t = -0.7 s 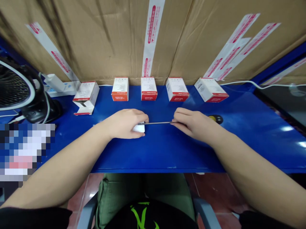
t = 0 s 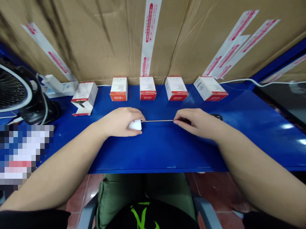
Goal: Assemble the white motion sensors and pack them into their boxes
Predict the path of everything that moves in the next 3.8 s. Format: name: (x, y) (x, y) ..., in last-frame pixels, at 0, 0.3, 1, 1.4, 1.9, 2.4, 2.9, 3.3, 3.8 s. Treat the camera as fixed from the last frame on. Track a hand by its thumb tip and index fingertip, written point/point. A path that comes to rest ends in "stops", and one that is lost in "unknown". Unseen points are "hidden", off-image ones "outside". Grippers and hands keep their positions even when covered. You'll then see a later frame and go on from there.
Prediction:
right hand: (174, 121)/(176, 125) (174, 121)/(176, 125) (173, 120)/(173, 125) (175, 121)/(177, 125) (175, 120)/(177, 124) (172, 122)/(171, 125) (172, 123)/(174, 127) (171, 125)/(171, 128) (170, 125)/(176, 129)

